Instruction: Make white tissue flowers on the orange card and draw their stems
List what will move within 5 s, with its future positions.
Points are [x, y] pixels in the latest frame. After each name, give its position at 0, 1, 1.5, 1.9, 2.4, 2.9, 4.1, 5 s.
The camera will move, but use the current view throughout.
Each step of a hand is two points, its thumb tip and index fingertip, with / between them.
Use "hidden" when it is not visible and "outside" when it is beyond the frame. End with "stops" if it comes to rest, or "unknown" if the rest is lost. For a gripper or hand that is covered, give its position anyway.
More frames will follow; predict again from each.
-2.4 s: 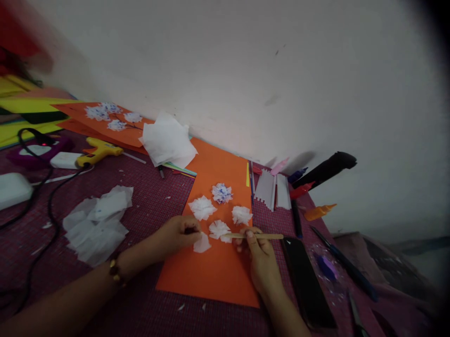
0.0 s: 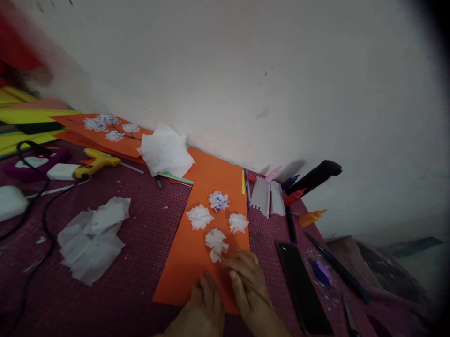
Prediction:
wooden craft stick: [246, 282] [236, 268] [261, 281] [261, 254] [259, 249] [262, 245] stops
left hand: [218, 307]/[216, 289] [213, 251]/[224, 253] [212, 250]/[221, 251] [196, 234]/[203, 234] [200, 247]/[218, 252] [182, 218]/[186, 221] [219, 325]/[217, 315] [182, 208]/[180, 224]
right hand: [235, 272]/[224, 267] [225, 273]/[212, 258] [249, 274]/[237, 266] [253, 248]/[246, 252] [252, 245]/[244, 243] [261, 239]/[253, 243] [264, 239]/[257, 241] [264, 242]/[256, 242]

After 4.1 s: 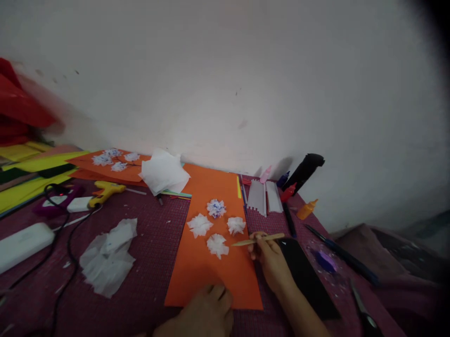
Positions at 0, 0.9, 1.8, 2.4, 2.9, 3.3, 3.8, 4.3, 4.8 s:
left hand: [228, 323]/[226, 315] [181, 218]/[181, 233] [214, 245]/[222, 245] [215, 236]/[219, 240] [213, 229]/[216, 228] [130, 211]/[129, 216] [127, 227]/[118, 232] unknown
right hand: [257, 235]/[253, 239] [257, 237]/[252, 239] [256, 232]/[251, 236] [253, 234]/[248, 238] [249, 237]/[245, 240] [246, 242]/[243, 245] [249, 243]/[245, 247] [247, 244]/[244, 245] [246, 246]/[244, 247]

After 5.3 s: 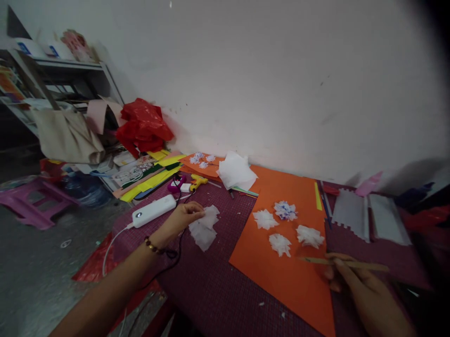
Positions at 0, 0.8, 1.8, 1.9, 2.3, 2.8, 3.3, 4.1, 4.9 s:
wooden craft stick: [343, 263] [321, 253] [317, 242] [325, 246] [313, 255] [317, 257] [318, 262] [323, 263] [271, 242]
small white tissue square: [209, 216] [246, 259] [290, 254] [288, 249] [289, 248] hidden hidden hidden hidden
left hand: [205, 215]/[204, 219] [249, 250]/[248, 255] [283, 251]/[283, 254] [280, 247]/[280, 250] [285, 244]/[281, 245] [285, 304]/[289, 302] [294, 311]/[295, 304] [284, 241]/[286, 247] [229, 209]/[233, 203]
right hand: [331, 260]/[325, 265] [328, 251]/[319, 255] [325, 241]/[316, 244] [333, 246]/[325, 249] [320, 254]/[314, 260] [317, 251]/[310, 254] [310, 250]/[303, 256] [323, 251]/[314, 255] [280, 252]/[267, 245]

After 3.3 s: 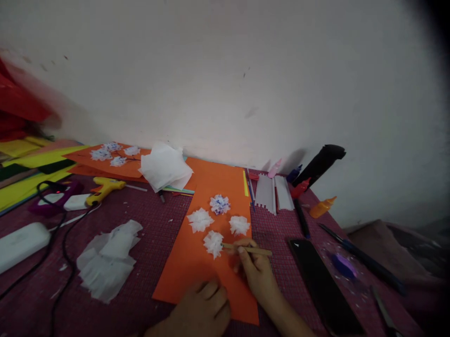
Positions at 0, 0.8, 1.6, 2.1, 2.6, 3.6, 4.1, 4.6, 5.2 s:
wooden craft stick: [247, 249] [250, 248] [206, 247] [158, 235] stops
orange card with tissue flowers: [212, 245] [212, 245] [212, 245] [212, 245] [213, 243] [220, 236] stops
thin black pen: [162, 197] [162, 197] [162, 197] [162, 197] [162, 197] [162, 197] [162, 197] [162, 197] [158, 188]
left hand: [228, 317]/[229, 307] [218, 242]/[220, 248] [131, 240]/[143, 225] [165, 318]/[186, 297] [171, 318]/[185, 300] outside/[216, 326] [233, 314]/[232, 293] [222, 296]/[223, 289] [155, 200]/[161, 203]
right hand: [239, 246]/[234, 253] [249, 242]/[243, 247] [212, 264]/[198, 261] [222, 263]/[215, 244] [250, 264]/[246, 252] [259, 261]/[256, 257] [259, 253]/[256, 249] [255, 254]/[252, 248] [259, 253]/[257, 240]

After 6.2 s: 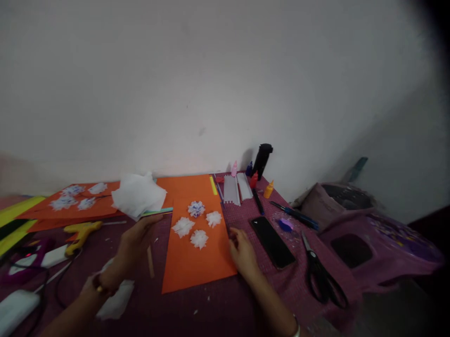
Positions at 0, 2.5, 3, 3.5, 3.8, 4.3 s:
black marker with blue ends: [258, 202] [225, 261] [224, 276] [223, 293] [222, 287] [240, 264]
left hand: [155, 230]/[161, 221] [194, 255]/[209, 244] [191, 329]/[191, 331] [168, 296]/[162, 310] [192, 301]/[191, 300] [200, 296]/[207, 293]
right hand: [234, 241]/[230, 231] [229, 267]/[225, 270] unknown

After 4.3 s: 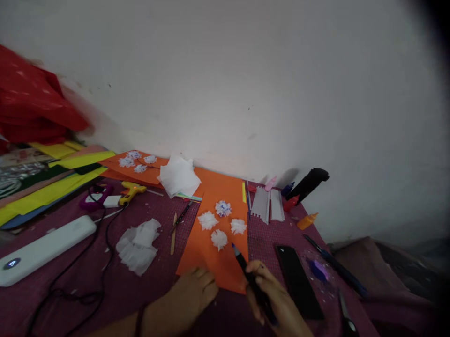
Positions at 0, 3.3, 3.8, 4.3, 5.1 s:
black marker with blue ends: [253, 283] [232, 220] [230, 219] [235, 219] [244, 222]
left hand: [209, 293]/[215, 294] [222, 287]/[218, 283] [220, 286]/[218, 284] unknown
right hand: [257, 276]/[247, 274] [230, 221]/[230, 220] [227, 220]/[227, 217] [233, 219]/[232, 219] [243, 222]/[243, 221]

